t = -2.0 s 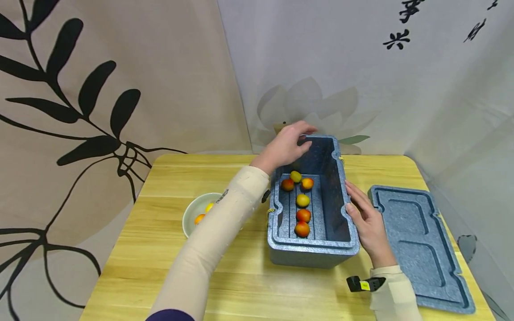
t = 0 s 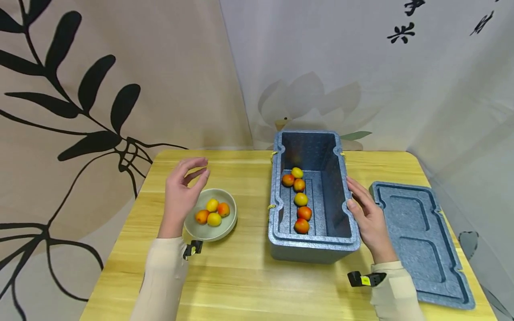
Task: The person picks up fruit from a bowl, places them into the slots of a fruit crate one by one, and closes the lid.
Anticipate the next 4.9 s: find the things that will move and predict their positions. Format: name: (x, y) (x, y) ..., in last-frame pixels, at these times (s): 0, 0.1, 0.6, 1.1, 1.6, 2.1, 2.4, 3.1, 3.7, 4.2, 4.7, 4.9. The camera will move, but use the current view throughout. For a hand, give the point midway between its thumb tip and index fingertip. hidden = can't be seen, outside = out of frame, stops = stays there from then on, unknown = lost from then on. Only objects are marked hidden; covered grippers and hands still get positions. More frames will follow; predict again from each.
orange-red fruit: (223, 210) (223, 210) (223, 210) (223, 210) (225, 211) (225, 212) (224, 212) (217, 199) (218, 188) (227, 176) (235, 164) (239, 161)
left hand: (203, 167) (202, 174) (210, 195) (216, 205) (222, 209) (224, 211) (223, 210) (215, 199) (216, 187) (224, 176) (233, 164) (237, 161)

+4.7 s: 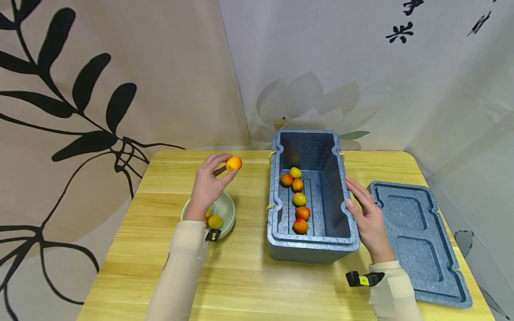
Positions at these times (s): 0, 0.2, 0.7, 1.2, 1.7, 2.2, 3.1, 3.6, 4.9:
orange-red fruit: (234, 164) (238, 161) (252, 149) (267, 138) (280, 130) (301, 120) (315, 128) (318, 208) (318, 208)
left hand: (231, 164) (235, 161) (249, 151) (264, 139) (277, 131) (297, 122) (312, 128) (314, 126) (259, 142)

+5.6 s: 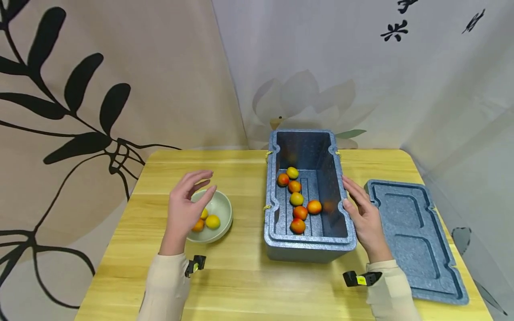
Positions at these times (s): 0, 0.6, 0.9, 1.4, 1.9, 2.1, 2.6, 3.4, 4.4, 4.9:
small yellow lemon: (213, 222) (213, 222) (213, 222) (213, 222) (214, 222) (217, 223) (218, 222) (212, 208) (220, 188) (225, 179)
left hand: (209, 182) (208, 203) (209, 210) (211, 217) (213, 221) (215, 222) (216, 221) (210, 210) (217, 190) (221, 181)

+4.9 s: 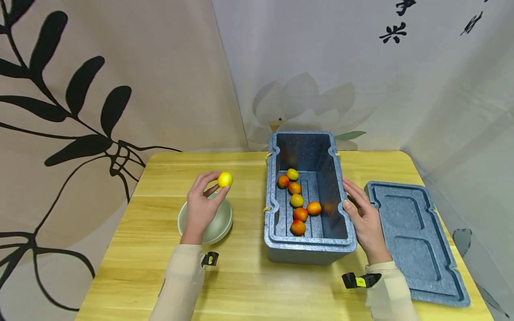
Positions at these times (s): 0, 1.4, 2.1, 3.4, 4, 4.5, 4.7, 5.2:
small yellow lemon: (225, 180) (259, 138) (280, 120) (312, 174) stops
left hand: (221, 182) (257, 139) (279, 121) (310, 129) (292, 134) (259, 143) (244, 148) (217, 170)

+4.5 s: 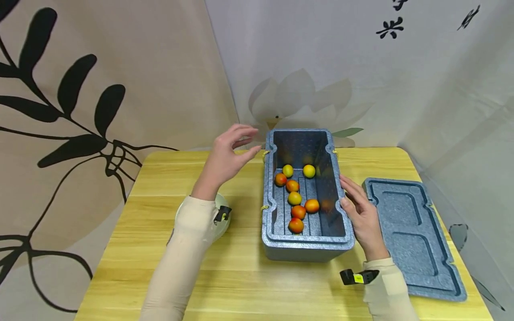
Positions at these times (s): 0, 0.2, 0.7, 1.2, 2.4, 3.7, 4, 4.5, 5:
small yellow lemon: (197, 214) (197, 214) (197, 214) (197, 214) (199, 215) (203, 214) (203, 210) (205, 203) (214, 193)
left hand: (256, 141) (240, 147) (213, 170) (200, 190) (196, 211) (200, 210) (200, 209) (203, 202) (212, 191)

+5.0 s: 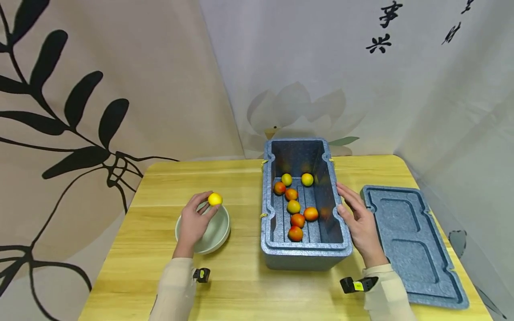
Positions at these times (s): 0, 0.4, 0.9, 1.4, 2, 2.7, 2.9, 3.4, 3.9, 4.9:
small yellow lemon: (214, 200) (225, 188) (233, 180) (241, 166) (259, 153) (278, 134) (284, 132) (293, 131) (295, 132) (308, 192)
left hand: (212, 199) (221, 188) (229, 179) (237, 167) (254, 152) (275, 134) (281, 132) (289, 132) (290, 131) (269, 138)

